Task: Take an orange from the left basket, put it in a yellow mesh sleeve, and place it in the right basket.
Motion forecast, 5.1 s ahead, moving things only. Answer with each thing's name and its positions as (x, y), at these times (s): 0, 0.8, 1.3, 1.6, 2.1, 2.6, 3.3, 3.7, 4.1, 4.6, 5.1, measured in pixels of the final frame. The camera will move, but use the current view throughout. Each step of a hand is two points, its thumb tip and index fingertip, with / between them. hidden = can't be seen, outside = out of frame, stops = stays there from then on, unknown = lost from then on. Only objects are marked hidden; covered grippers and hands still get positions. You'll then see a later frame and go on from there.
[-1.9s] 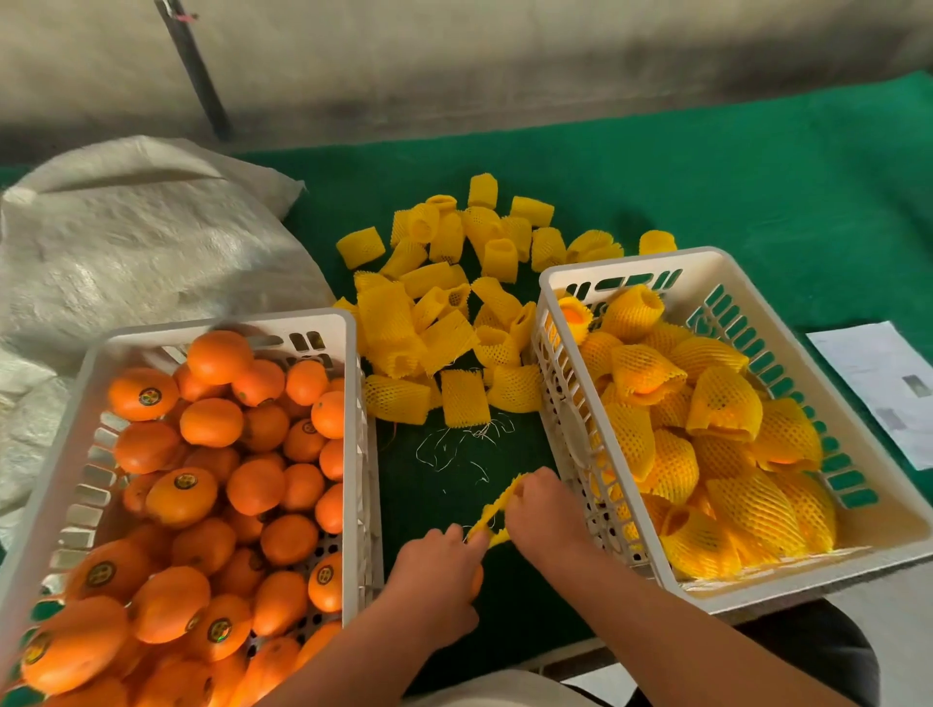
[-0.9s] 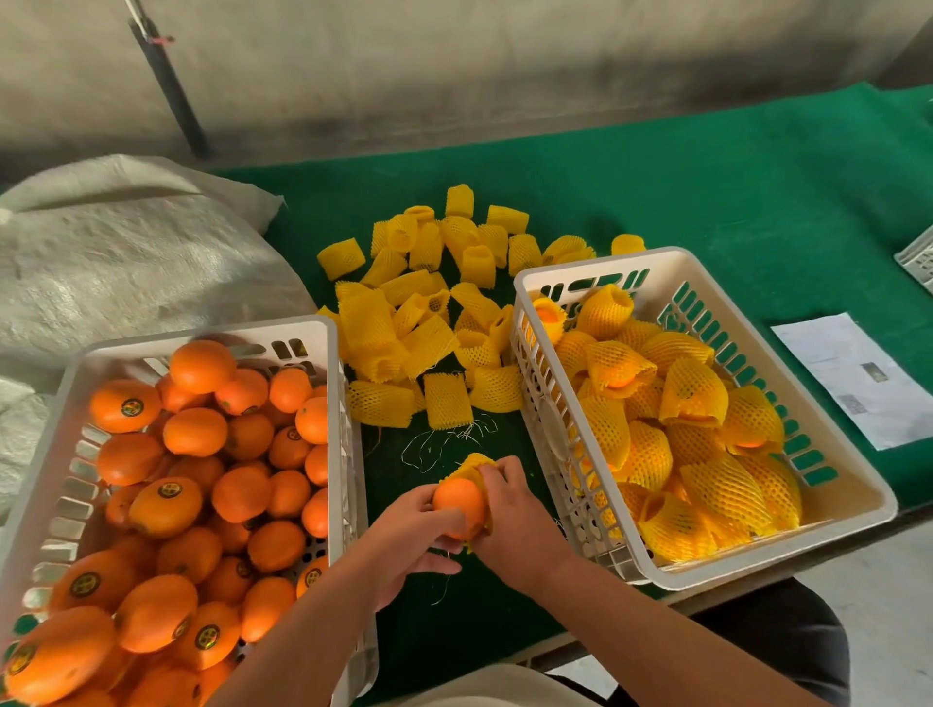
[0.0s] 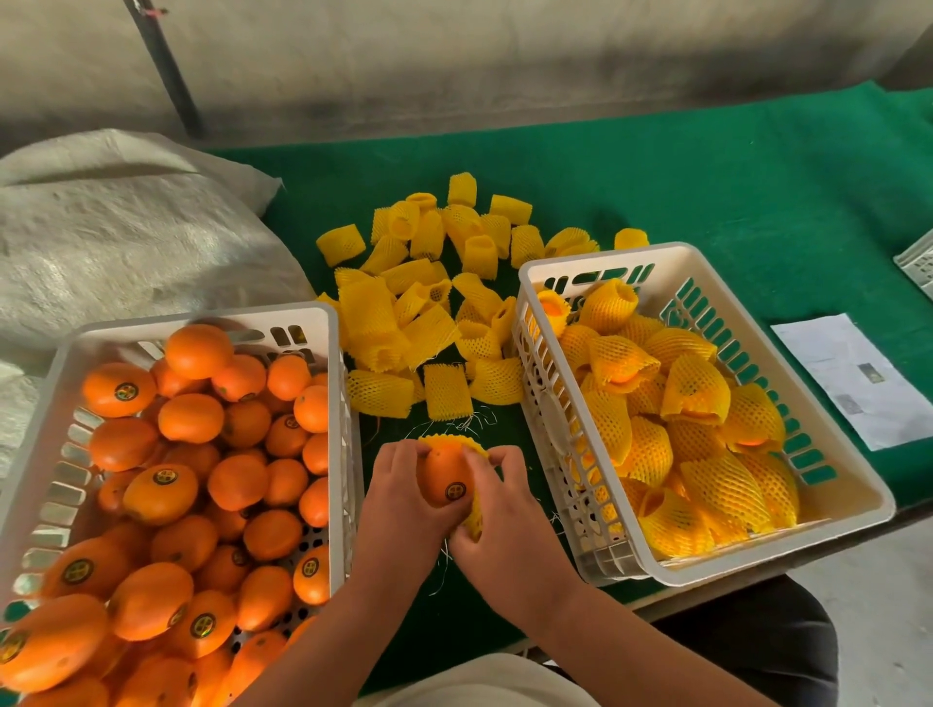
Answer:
orange: (446, 475) (466, 481) (474, 477) (489, 476) (460, 464) (581, 369) (574, 364) stops
yellow mesh sleeve: (464, 455) (485, 475) (487, 473) (495, 476) (460, 464) (578, 369) (574, 361) stops
left hand: (478, 498)/(435, 450) (477, 527)/(455, 455) (495, 539)/(462, 458) (479, 497)/(444, 437) (459, 448)/(455, 432) (415, 476)/(396, 424) (389, 504)/(395, 473) (331, 446)/(317, 413) (327, 434)/(293, 397) (328, 427)/(303, 387) (323, 418)/(302, 377)
right hand: (444, 522)/(461, 448) (459, 477)/(506, 424) (458, 481)/(503, 428) (473, 475)/(519, 412) (463, 479)/(499, 399) (574, 339)/(608, 323) (585, 354)/(611, 345) (562, 404)/(569, 401) stops

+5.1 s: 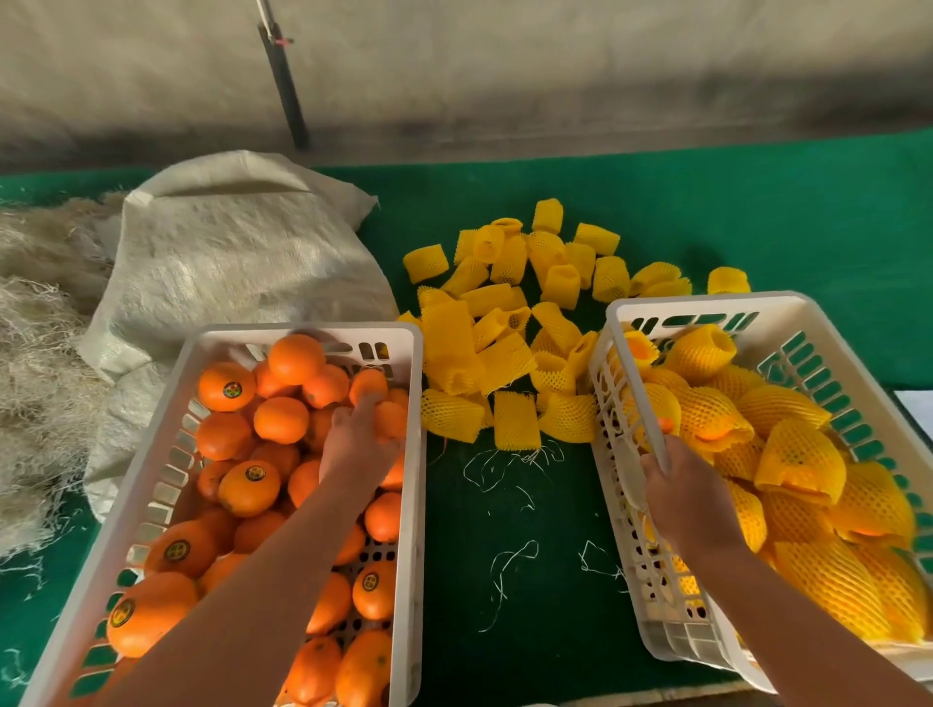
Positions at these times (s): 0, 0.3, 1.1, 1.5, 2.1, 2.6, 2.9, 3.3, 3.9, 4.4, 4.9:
orange: (388, 421) (363, 414) (471, 453) (472, 451) (475, 445) (489, 463) (539, 566) (552, 601) (540, 585) (550, 567) (525, 531)
yellow mesh sleeve: (504, 361) (504, 361) (504, 361) (504, 361) (494, 359) (526, 414) (553, 483) (567, 536) (556, 541) (560, 512) (545, 500)
left hand: (397, 435)/(383, 393) (355, 415)/(362, 404) (497, 492)/(469, 410) (499, 494)/(482, 421) (503, 506)/(490, 418) (504, 506)/(497, 429) (543, 613)/(560, 496) (554, 648)/(559, 543) (570, 608)/(537, 550) (570, 582)/(536, 525) (557, 543)/(508, 490)
right hand: (645, 456)/(652, 459) (647, 454)/(652, 458) (626, 457)/(665, 419) (526, 425)/(527, 404) (497, 356)/(519, 334) (539, 413)/(536, 406) (553, 509)/(541, 463) (578, 562)/(550, 527) (564, 560)/(571, 525) (554, 573)/(560, 501) (539, 554)/(540, 501)

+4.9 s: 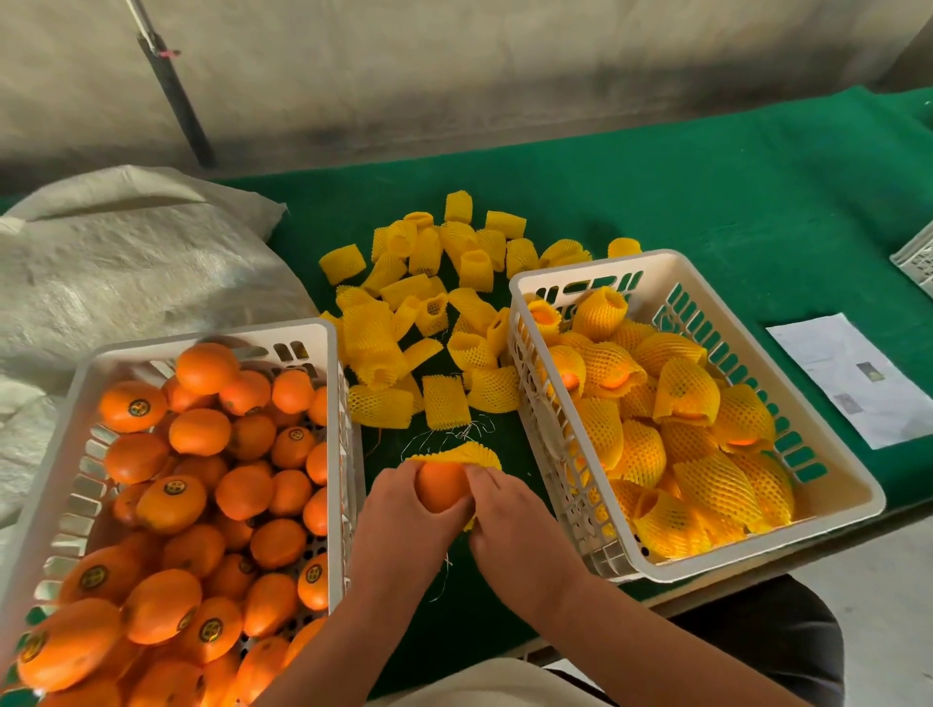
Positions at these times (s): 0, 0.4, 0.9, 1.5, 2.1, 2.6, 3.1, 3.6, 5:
orange: (442, 485) (442, 486) (429, 478) (465, 469) (477, 473) (470, 473) (494, 458) (630, 363) (636, 401)
yellow mesh sleeve: (464, 459) (465, 468) (436, 462) (468, 465) (483, 471) (474, 469) (499, 454) (630, 359) (638, 401)
left hand: (475, 494)/(429, 456) (472, 495)/(430, 457) (460, 492)/(414, 467) (474, 515)/(447, 467) (465, 526)/(463, 518) (454, 533)/(452, 541) (440, 534)/(433, 492) (415, 549)/(406, 549) (250, 502)/(248, 473)
right hand: (461, 508)/(458, 460) (460, 524)/(463, 463) (453, 486)/(506, 405) (440, 482)/(493, 402) (467, 461)/(488, 432) (461, 456)/(476, 436) (482, 441)/(508, 403) (640, 316)/(642, 318) (567, 444)/(569, 419)

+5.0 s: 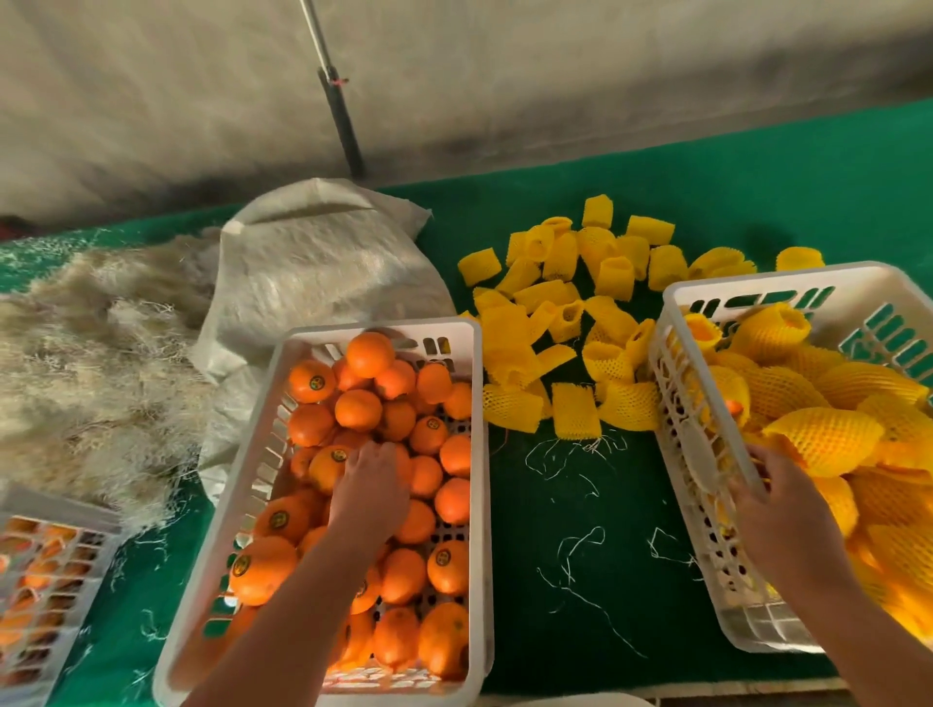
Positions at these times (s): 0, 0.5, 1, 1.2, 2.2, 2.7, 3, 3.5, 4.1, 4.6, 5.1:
orange: (391, 464) (402, 457) (452, 422) (486, 423) (550, 466) (555, 470) (579, 524) (597, 524) (590, 493) (575, 484) (617, 472)
yellow mesh sleeve: (512, 367) (512, 367) (512, 367) (512, 367) (512, 362) (567, 414) (591, 451) (613, 485) (603, 463) (589, 470) (621, 469)
left hand: (397, 479)/(395, 453) (422, 467)/(394, 441) (425, 412)/(461, 407) (493, 420)/(489, 397) (577, 504)/(562, 429) (582, 511)/(569, 426) (588, 564)/(608, 470) (636, 519)/(584, 502) (624, 516)/(584, 469) (601, 503)/(569, 454) (638, 524)/(602, 443)
right hand: (729, 477)/(734, 449) (729, 477)/(737, 452) (726, 475)/(735, 452) (711, 478)/(743, 449) (532, 388)/(521, 370) (584, 414)/(587, 418) (607, 475)/(590, 464) (647, 515)/(632, 479) (596, 536)/(599, 481) (596, 512)/(656, 421) (602, 474)/(649, 413)

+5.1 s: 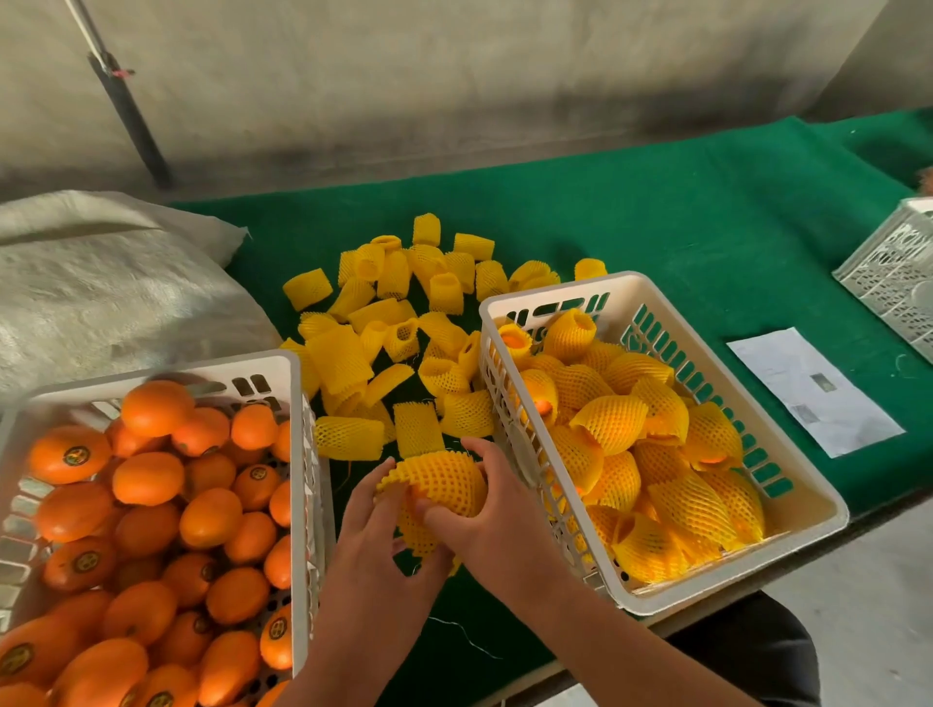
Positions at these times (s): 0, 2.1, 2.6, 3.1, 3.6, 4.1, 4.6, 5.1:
orange: (434, 497) (614, 330) stops
yellow mesh sleeve: (439, 493) (615, 329) stops
orange with sticker: (210, 518) (210, 518) (210, 518) (210, 514) (291, 442) (364, 451) (365, 453) (442, 536)
yellow mesh sleeve: (466, 413) (466, 413) (466, 413) (466, 413) (466, 413) (473, 409) (475, 441) (455, 478)
left hand: (460, 543)/(419, 470) (365, 575)/(375, 523) (252, 519)/(242, 500) (223, 542)/(205, 493) (329, 457)/(271, 419) (386, 475)/(358, 415) (387, 479)/(360, 420) (462, 585)/(456, 476)
right hand: (418, 504)/(461, 431) (531, 399)/(551, 383) (536, 443)/(537, 438) (528, 445)/(535, 442) (441, 452)/(437, 438) (454, 451)/(440, 428) (480, 443)/(478, 436) (465, 491)/(443, 478)

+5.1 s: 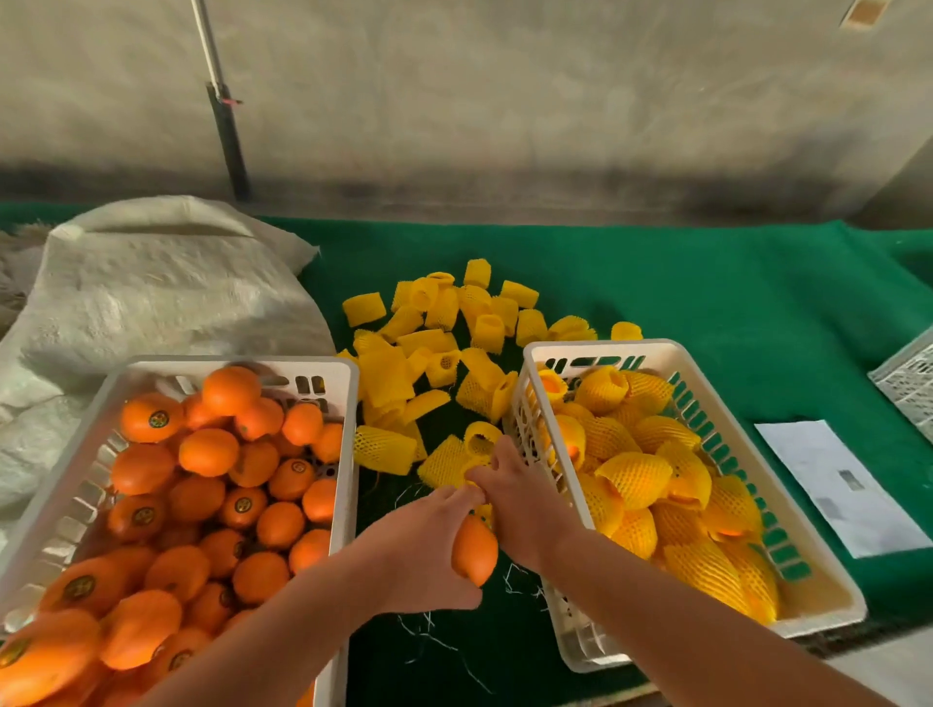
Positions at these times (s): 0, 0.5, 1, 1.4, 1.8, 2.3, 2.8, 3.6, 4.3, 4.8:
orange with sticker: (471, 550) (471, 564) (478, 538) (454, 546) (455, 552) (454, 538) (478, 527) (584, 427) (589, 384) (591, 381)
yellow mesh sleeve: (483, 503) (482, 511) (487, 504) (471, 553) (463, 532) (458, 531) (479, 525) (580, 427) (588, 384) (591, 380)
left hand: (486, 597)/(491, 497) (501, 579)/(483, 539) (508, 531)/(472, 508) (492, 559)/(450, 516) (473, 561)/(418, 507) (487, 585)/(422, 509) (430, 554)/(417, 512) (467, 538)/(428, 490) (376, 577)/(342, 527) (397, 533)/(365, 503)
right hand: (492, 515)/(475, 498) (524, 551)/(511, 541) (487, 559)/(483, 501) (467, 581)/(464, 513) (473, 626)/(459, 555) (422, 571)/(481, 463) (456, 525)/(507, 445) (589, 408)/(599, 408) (576, 383)/(603, 373) (537, 473)/(551, 434)

